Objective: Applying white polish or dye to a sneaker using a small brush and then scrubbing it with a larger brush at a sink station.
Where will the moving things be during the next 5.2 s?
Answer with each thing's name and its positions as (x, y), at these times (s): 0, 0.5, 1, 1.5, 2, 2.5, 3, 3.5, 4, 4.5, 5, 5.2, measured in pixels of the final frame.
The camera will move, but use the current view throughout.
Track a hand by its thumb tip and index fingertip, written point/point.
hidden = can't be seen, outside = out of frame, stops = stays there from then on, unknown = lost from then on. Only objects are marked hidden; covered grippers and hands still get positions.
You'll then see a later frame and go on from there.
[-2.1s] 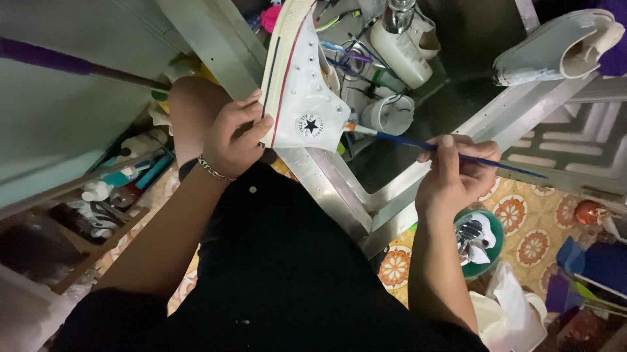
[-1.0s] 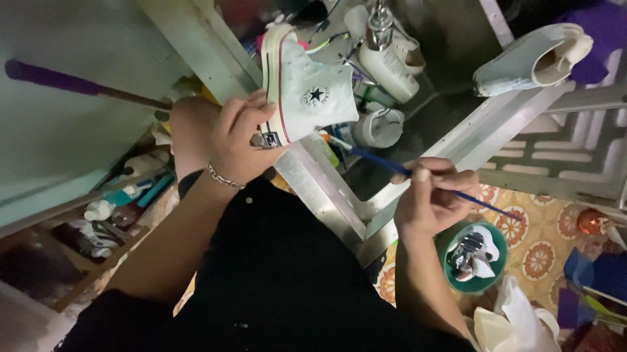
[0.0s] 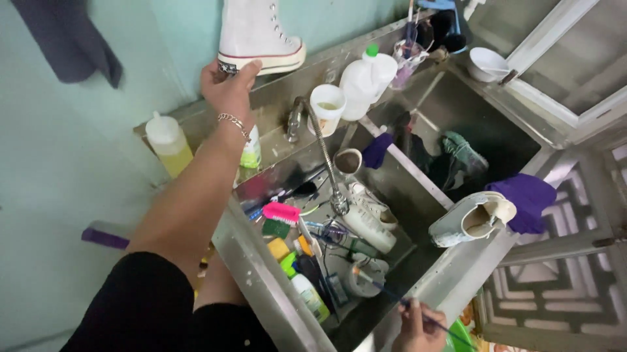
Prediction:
white high-top sneaker: (257, 41) (255, 51) (255, 59) stops
thin blue paintbrush: (407, 305) (394, 301) (387, 299) (410, 227) (353, 103) (376, 119) (292, 71) (283, 75) (284, 80) (286, 87) (294, 92) (287, 96)
left hand: (258, 61)/(229, 56) (254, 72)/(237, 68) (252, 90)/(205, 69) (271, 241)/(273, 229) (266, 241)/(265, 238) (266, 237)/(262, 238) stops
right hand: (417, 300)/(419, 310) (408, 297)/(409, 302) (398, 299)/(404, 307) (435, 246)/(440, 257) (347, 104)/(350, 102) (375, 114)/(380, 117) (294, 66)/(301, 69) (284, 74)/(292, 80) (285, 80)/(291, 85) (287, 86)/(294, 92) (297, 91)/(304, 97) (293, 97)/(298, 105)

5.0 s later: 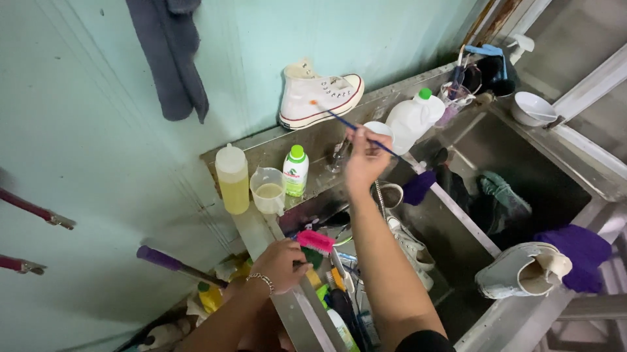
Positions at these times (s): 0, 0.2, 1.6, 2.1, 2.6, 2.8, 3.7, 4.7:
thin blue paintbrush: (357, 130) (350, 134) (364, 148) (340, 151) (331, 143) (334, 150) (352, 293) outside
left hand: (311, 265)/(302, 269) (311, 266)/(302, 269) (308, 264)/(300, 267) (308, 264)/(300, 266) (306, 264)/(301, 266) (307, 264)/(301, 265) (309, 263)/(304, 260) (282, 237)/(272, 246)
right hand: (360, 130)/(366, 135) (356, 135)/(361, 143) (360, 141)/(360, 149) (340, 146)/(341, 153) (331, 145)/(332, 154) (329, 143)/(330, 153) (350, 287)/(345, 281) outside

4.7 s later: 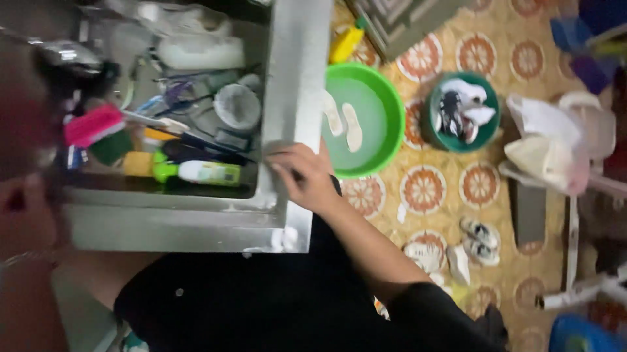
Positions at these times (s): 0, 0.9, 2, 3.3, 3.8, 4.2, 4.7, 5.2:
white low-top sneaker with red stripe: (181, 20) (181, 20) (173, 72) (152, 86) (139, 69) (140, 65) (151, 74) (148, 79)
left hand: (30, 179)/(42, 196) (37, 183)/(45, 184) (32, 178)/(38, 180) (1, 12)/outside (90, 68)/(92, 62) (142, 81)/(154, 77) (170, 113)/(151, 92) (121, 89)/(161, 108)
right hand: (274, 163)/(267, 159) (224, 91)/(219, 84) (181, 59)/(178, 65) (172, 126)/(176, 116) (163, 122)/(166, 108) (154, 111)/(172, 97) (107, 49)/(160, 52) (119, 22)/(138, 36)

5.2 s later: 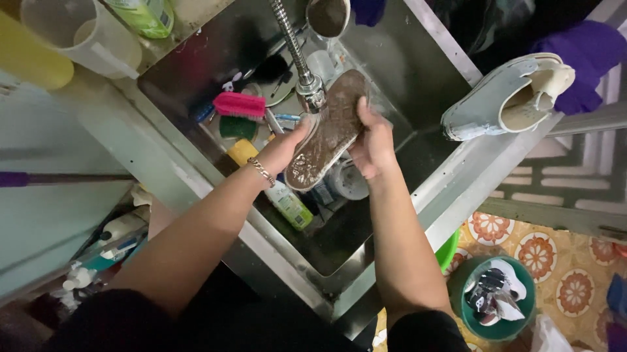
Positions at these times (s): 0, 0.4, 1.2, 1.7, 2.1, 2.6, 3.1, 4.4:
white low-top sneaker with red stripe: (328, 130) (329, 119) (323, 147) (309, 151) (312, 139) stops
white low-top sneaker with red stripe: (327, 18) (327, 18) (325, 14) (344, 65) (365, 122) (293, 156) (265, 178) (185, 130)
left hand: (308, 126)/(310, 146) (318, 132)/(312, 117) (312, 174)/(329, 164) (293, 120)/(294, 107) (305, 97)/(309, 111) (248, 131)/(249, 116) (252, 211)/(245, 144) (220, 199)/(201, 172)
right hand: (357, 93)/(348, 97) (322, 98)/(354, 104) (331, 25)/(356, 1) (391, 10)/outside (407, 148)/(421, 131) (385, 167)/(358, 149) (350, 147)/(324, 147) (277, 167)/(296, 154)

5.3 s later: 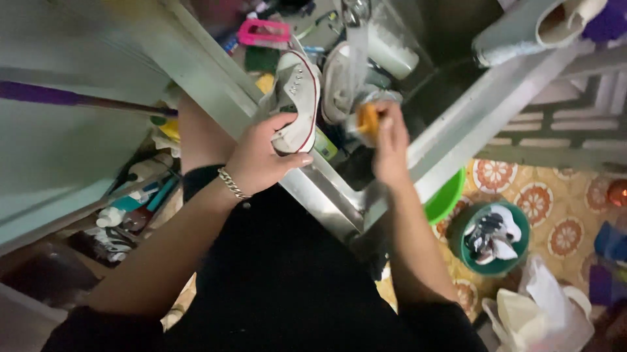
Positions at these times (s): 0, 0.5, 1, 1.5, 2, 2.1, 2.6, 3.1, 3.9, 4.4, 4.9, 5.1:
white low-top sneaker with red stripe: (296, 103) (313, 119) (315, 116) (315, 109) (320, 106) (322, 112) (323, 113) (323, 113) (324, 113) (320, 113) (323, 106) (328, 76)
orange scrub brush: (365, 120) (341, 132) (331, 149) (323, 154) (322, 154) (346, 128) (347, 130) (346, 132) (348, 132) (344, 129) (361, 112) (398, 91)
left hand: (311, 158)/(295, 115) (327, 175)/(321, 139) (330, 174)/(329, 140) (330, 173)/(327, 142) (326, 173)/(324, 148) (328, 172)/(328, 137) (329, 173)/(332, 138) (333, 171)/(331, 142) (330, 171)/(331, 140) (327, 172)/(327, 141) (331, 163)/(327, 129) (336, 131)/(330, 95)
right hand: (386, 114)/(375, 106) (358, 115)/(353, 129) (346, 124)/(345, 140) (332, 123)/(341, 139) (335, 122)/(346, 139) (353, 108)/(360, 127) (353, 112)/(361, 132) (355, 109)/(359, 131) (353, 111)/(364, 133) (352, 110)/(361, 133) (385, 93)/(382, 109) (426, 74)/(420, 95)

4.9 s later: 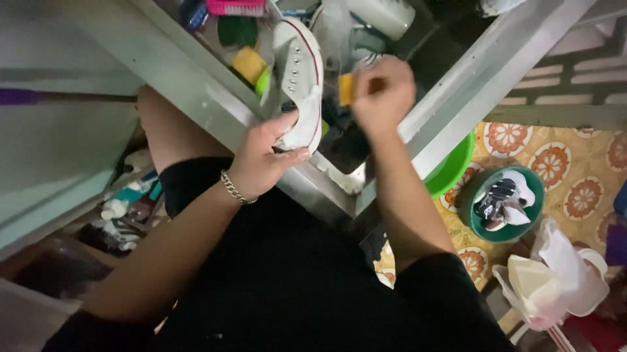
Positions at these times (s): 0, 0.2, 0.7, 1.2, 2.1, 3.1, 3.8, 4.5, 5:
white low-top sneaker with red stripe: (298, 86) (302, 50) outside (318, 71) (297, 101) (302, 110) (301, 109) (322, 126) (317, 118)
orange scrub brush: (344, 89) (386, 59) (416, 44) (379, 75) (325, 152) (340, 135) (330, 138) (368, 122) (365, 125)
left hand: (313, 151)/(306, 112) (317, 112)/(308, 72) (336, 33)/(324, 11) (332, 126)/(314, 90) (335, 156)/(337, 132) (327, 154)/(326, 138) (324, 151)/(322, 140) (312, 145)/(315, 144) (308, 155)/(312, 159)
right hand: (368, 64)/(367, 83) (418, 36)/(411, 61) (450, 22)/(435, 48) (403, 48)/(400, 68) (354, 114)/(357, 136) (347, 112)/(356, 132) (342, 113)/(346, 134) (347, 125)/(353, 116) (320, 144)/(338, 121)

